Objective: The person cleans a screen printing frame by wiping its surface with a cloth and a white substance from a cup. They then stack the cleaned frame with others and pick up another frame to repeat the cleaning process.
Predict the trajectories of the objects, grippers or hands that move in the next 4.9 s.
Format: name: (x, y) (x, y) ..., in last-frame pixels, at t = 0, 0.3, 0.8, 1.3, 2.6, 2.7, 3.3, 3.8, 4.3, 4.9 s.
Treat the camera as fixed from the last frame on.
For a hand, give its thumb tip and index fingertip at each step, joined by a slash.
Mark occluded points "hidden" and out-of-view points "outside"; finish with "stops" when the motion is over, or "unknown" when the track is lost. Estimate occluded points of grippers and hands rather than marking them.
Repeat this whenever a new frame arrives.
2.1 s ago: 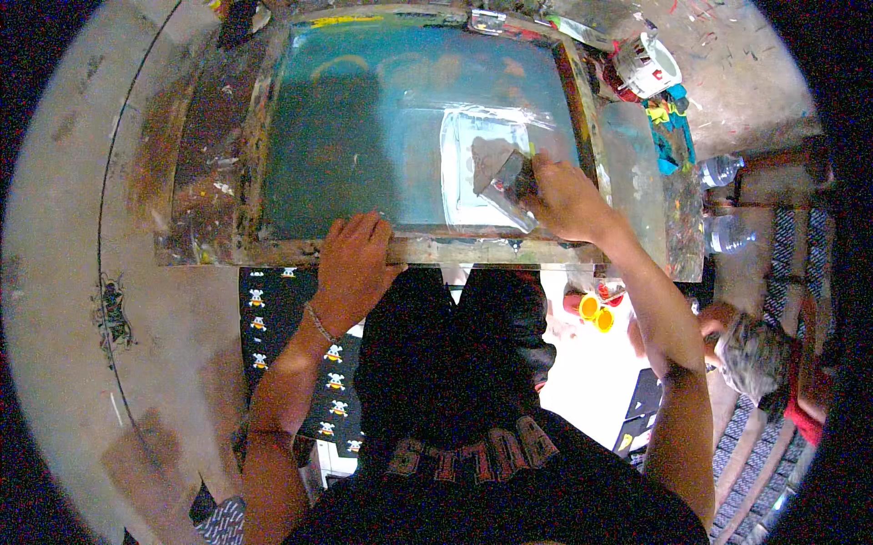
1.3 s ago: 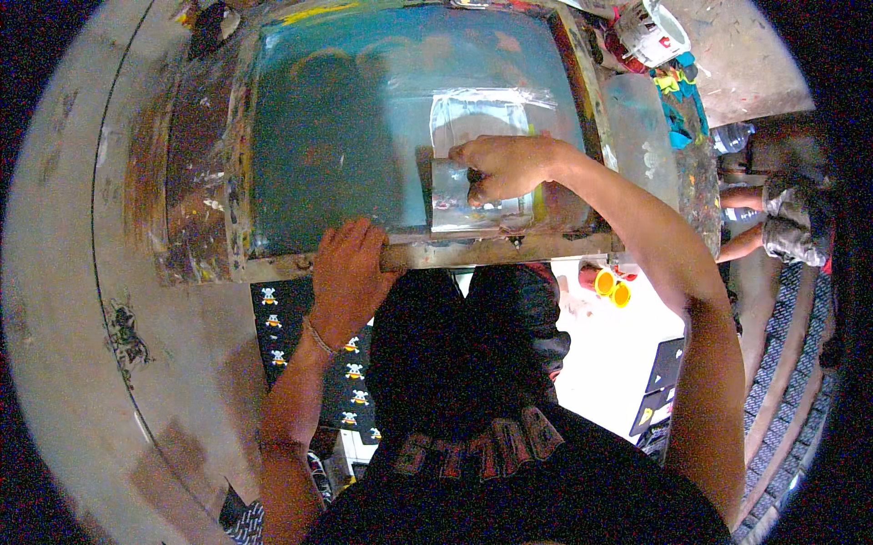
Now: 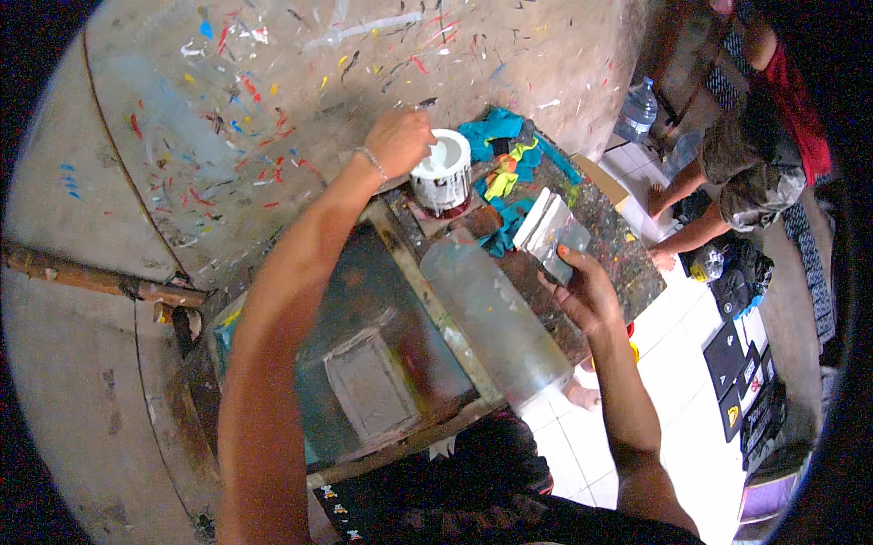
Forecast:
small metal squeegee: (551, 236) (566, 226) (502, 128) (482, 113) (463, 113) (464, 112) (484, 114) (477, 119) (471, 113) (484, 111)
white plastic spoon: (435, 150) (431, 153) (403, 146) (408, 167) stops
left hand: (423, 149)/(425, 145) (421, 147)/(424, 141) (374, 152)/(362, 142) (385, 178)/(379, 187) (389, 184)/(386, 188) (389, 185)/(385, 189) (389, 179)/(376, 181) stops
right hand: (563, 248)/(557, 240) (576, 237)/(570, 228) (507, 142)/(507, 119) (491, 122)/(482, 98) (477, 118)/(463, 100) (478, 117)/(465, 99) (492, 127)/(489, 103) (501, 123)/(477, 102) (490, 117)/(471, 99) (493, 125)/(493, 105)

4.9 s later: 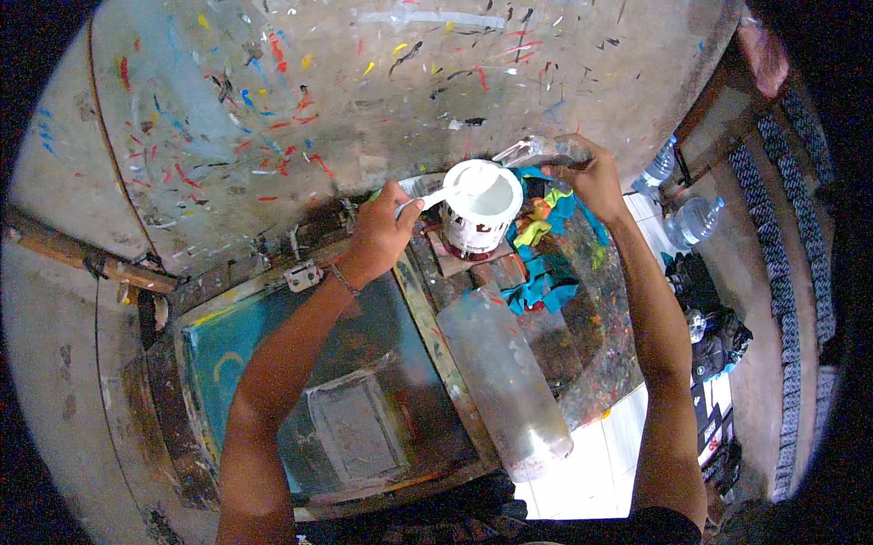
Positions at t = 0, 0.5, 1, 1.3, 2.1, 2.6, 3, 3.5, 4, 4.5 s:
small metal squeegee: (540, 151) (537, 163) (544, 155) (535, 153) (535, 137) (535, 139) (525, 140) (528, 129) (537, 156) (535, 162)
right hand: (547, 170)/(552, 147) (544, 177)/(547, 152) (552, 166)/(546, 139) (545, 162)/(538, 137) (546, 150)/(539, 127) (550, 151)/(533, 126) (543, 149)/(527, 126) (539, 143)/(535, 121) (543, 170)/(545, 145) (539, 176)/(538, 149)

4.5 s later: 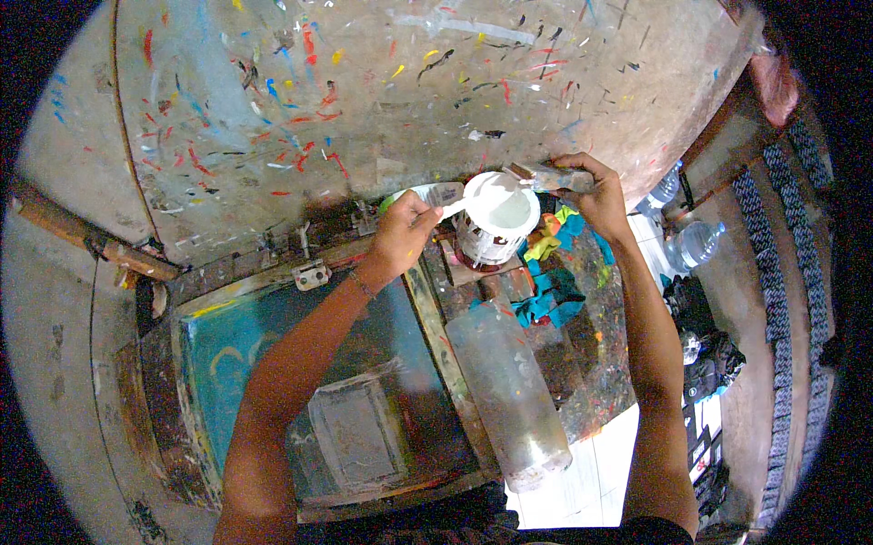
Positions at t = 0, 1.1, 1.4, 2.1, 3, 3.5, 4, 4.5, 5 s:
small metal squeegee: (552, 178) (626, 187) (649, 251) (607, 319) stops
white plastic spoon: (462, 204) (478, 196) stops
clear plastic tape mask: (356, 432) (356, 432) (356, 432) (356, 416) (374, 417) (371, 426) (378, 457) (394, 455) (374, 452)
left hand: (439, 211)/(428, 218) (476, 189)/(463, 157) (506, 176)/(495, 136) (297, 384)/(296, 371) (335, 411)/(333, 407) (317, 403)/(318, 401) (346, 473)/(346, 471) (401, 473)/(401, 467) (341, 504)/(313, 485)
right hand: (555, 193)/(555, 166) (631, 211)/(627, 206) (660, 271)/(651, 263) (610, 337)/(602, 342) (409, 374)/(396, 348) (425, 455)/(422, 443) (419, 504)/(418, 502) (414, 476)/(397, 460) (395, 470)/(396, 460)

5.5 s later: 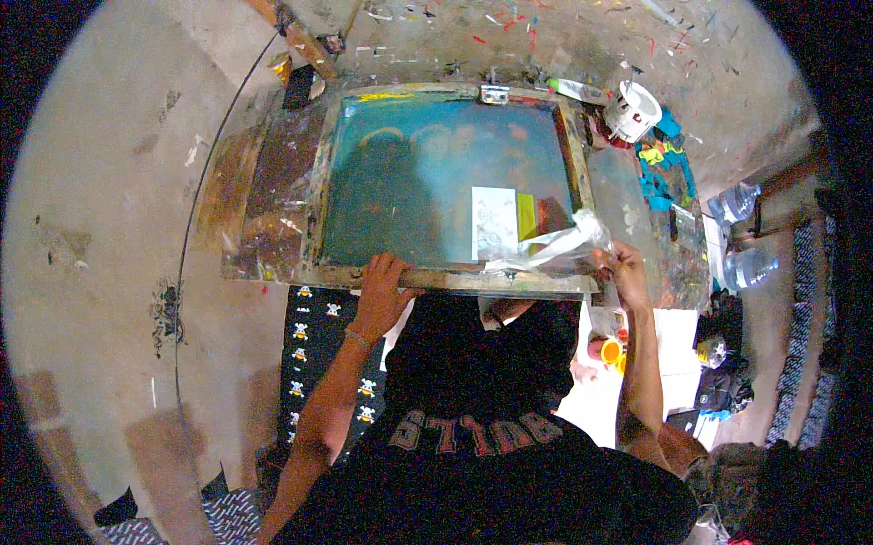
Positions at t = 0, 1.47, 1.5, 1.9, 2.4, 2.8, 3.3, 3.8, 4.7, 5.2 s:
clear plastic tape mask: (557, 244) (736, 375) (727, 384) (681, 331) hidden hidden hidden hidden hidden hidden
left hand: (419, 289)/(409, 266) (403, 290)/(392, 270) (403, 290)/(392, 270) (376, 297)/(361, 282) (353, 309)/(340, 297) (379, 301)/(377, 278) (389, 300)/(388, 275) (416, 292)/(401, 264) unknown
right hand: (592, 249)/(591, 253) (740, 413)/(737, 415) (730, 419)/(728, 423) (679, 339)/(684, 340) (623, 302)/(629, 300) (632, 303)/(637, 300) (642, 310)/(648, 304) (592, 359)/(596, 359) (581, 370)/(575, 371) (715, 374)/(716, 383)

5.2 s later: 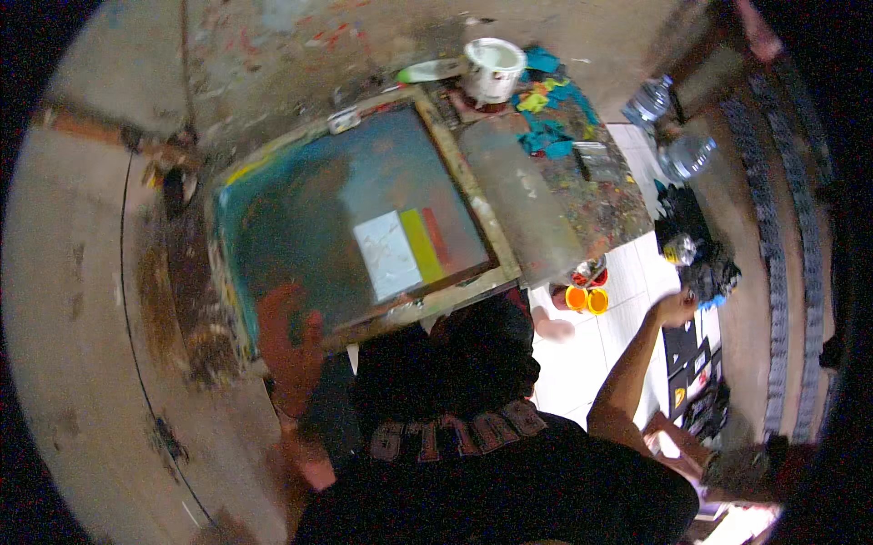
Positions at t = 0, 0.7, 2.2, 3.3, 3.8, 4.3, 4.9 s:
teal cloth rag: (546, 138) (546, 138) (516, 238) (566, 335) (603, 324) (489, 205) (396, 244)
translucent plastic squeeze bottle: (552, 326) (552, 326) hidden (557, 330) (574, 333) (383, 333) (292, 286)
left hand: (318, 312)/(298, 291) (354, 349)/(336, 331) (501, 236)/(519, 228) (494, 357)/(490, 359) (551, 375)/(545, 315) (405, 357)/(345, 303) (315, 302)/(303, 238)
right hand: (686, 286)/(692, 294) (565, 112)/(569, 111) (544, 249)/(539, 224) (564, 329)/(563, 332) (614, 336)/(603, 325) (483, 224)/(466, 214) (395, 229)/(379, 225)

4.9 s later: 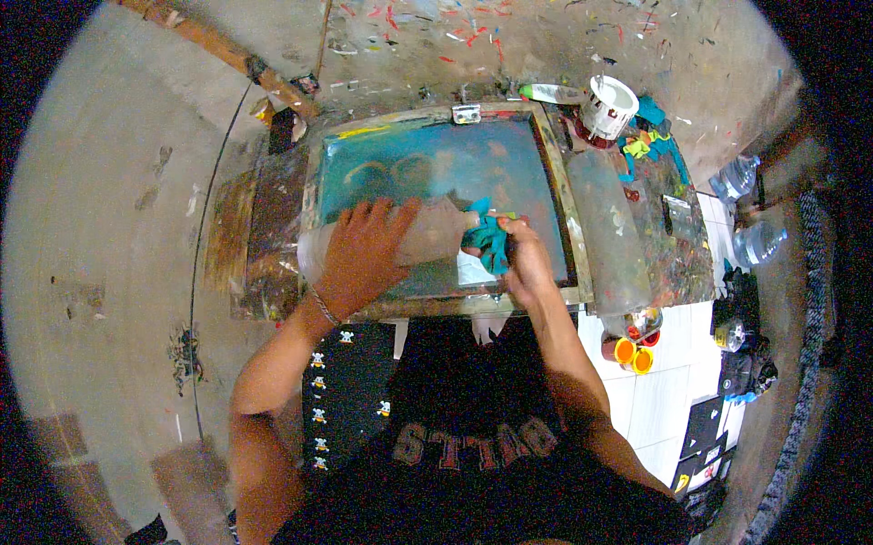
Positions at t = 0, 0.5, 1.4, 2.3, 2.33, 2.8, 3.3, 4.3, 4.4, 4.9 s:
teal cloth rag: (487, 240) (493, 238) (484, 237) (481, 238) (481, 238) (485, 219) (508, 206) (513, 219) (495, 226) (525, 244)
translucent plastic squeeze bottle: (389, 240) (403, 210) (398, 180) (391, 186) (391, 186) (388, 182) (237, 214) (251, 238) stops
left hand: (401, 265)/(413, 201) (407, 228)/(442, 187) (416, 198)/(458, 177) (416, 199)/(444, 180) (416, 200)/(443, 180) (391, 223)/(375, 154) (272, 218)/(229, 216) (433, 322)/(421, 297) stops
right hand: (496, 221)/(482, 214) (500, 229)/(494, 213) (495, 227)/(484, 214) (492, 226)/(481, 216) (492, 226)/(481, 216) (490, 211)/(475, 198) (516, 203)/(504, 185) (518, 247)/(497, 236) (510, 247)/(491, 235) (528, 265)/(503, 263)

